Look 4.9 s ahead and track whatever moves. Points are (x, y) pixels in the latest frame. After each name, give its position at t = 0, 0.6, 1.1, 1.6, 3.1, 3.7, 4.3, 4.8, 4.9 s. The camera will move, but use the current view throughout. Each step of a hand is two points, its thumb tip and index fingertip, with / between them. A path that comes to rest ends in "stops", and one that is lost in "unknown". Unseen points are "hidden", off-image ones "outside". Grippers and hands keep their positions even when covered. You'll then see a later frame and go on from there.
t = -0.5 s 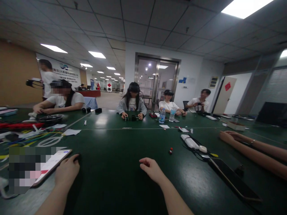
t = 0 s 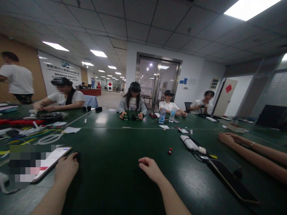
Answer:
small black plastic device: (77, 156) (77, 155) (77, 155) (77, 155) (129, 171) stops
tiny metallic insert: hidden hidden hidden hidden (134, 171) (150, 150) (150, 152) stops
left hand: (76, 156)/(76, 153) (76, 156)/(76, 153) (75, 156)/(75, 152) (74, 156)/(75, 153) (129, 176)/(134, 164) (128, 176)/(133, 165) stops
right hand: (140, 165)/(139, 161) (141, 165)/(139, 161) (141, 165)/(139, 161) (141, 165)/(139, 161) (137, 168)/(136, 162) (149, 152)/(149, 150) (151, 150)/(150, 150) stops

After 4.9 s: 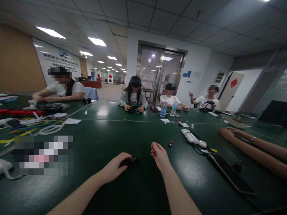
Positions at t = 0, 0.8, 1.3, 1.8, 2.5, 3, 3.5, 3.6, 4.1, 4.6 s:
small black plastic device: (129, 162) (129, 161) (129, 162) (127, 162) (126, 163) (127, 163) (127, 163) (127, 163) (112, 147) hidden
tiny metallic insert: (152, 145) (153, 145) (153, 146) (135, 159) (132, 161) hidden hidden hidden hidden hidden
left hand: (127, 167)/(133, 158) (127, 166)/(133, 157) (126, 167)/(132, 157) (127, 167)/(133, 157) (128, 166)/(133, 157) (128, 167)/(134, 163) (128, 165)/(133, 163) (128, 165)/(133, 163) (108, 152)/(112, 147) unknown
right hand: (154, 143)/(153, 143) (155, 143)/(154, 145) (155, 143)/(153, 146) (134, 164)/(133, 159) (133, 168)/(130, 163) (134, 162)/(132, 161) (135, 164)/(132, 160) (135, 164)/(132, 160) (141, 158)/(139, 154) (140, 159)/(138, 155)

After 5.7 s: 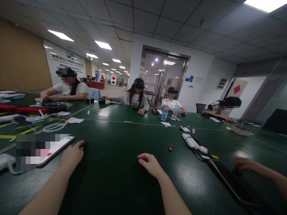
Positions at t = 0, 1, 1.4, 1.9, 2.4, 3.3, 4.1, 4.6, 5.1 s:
small black plastic device: (83, 145) (83, 145) (83, 145) (83, 145) (83, 145) (130, 165) stops
left hand: (82, 145)/(83, 141) (81, 146)/(82, 143) (82, 146)/(82, 143) (82, 146)/(82, 143) (81, 145)/(78, 144) (129, 171)/(132, 157) (129, 170)/(134, 165) stops
right hand: (139, 161)/(138, 157) (139, 161)/(138, 157) (140, 161)/(138, 157) (139, 161)/(137, 157) (140, 161)/(138, 157) (135, 172)/(133, 162) (153, 146)/(153, 141) (154, 146)/(155, 142) (156, 145)/(155, 143)

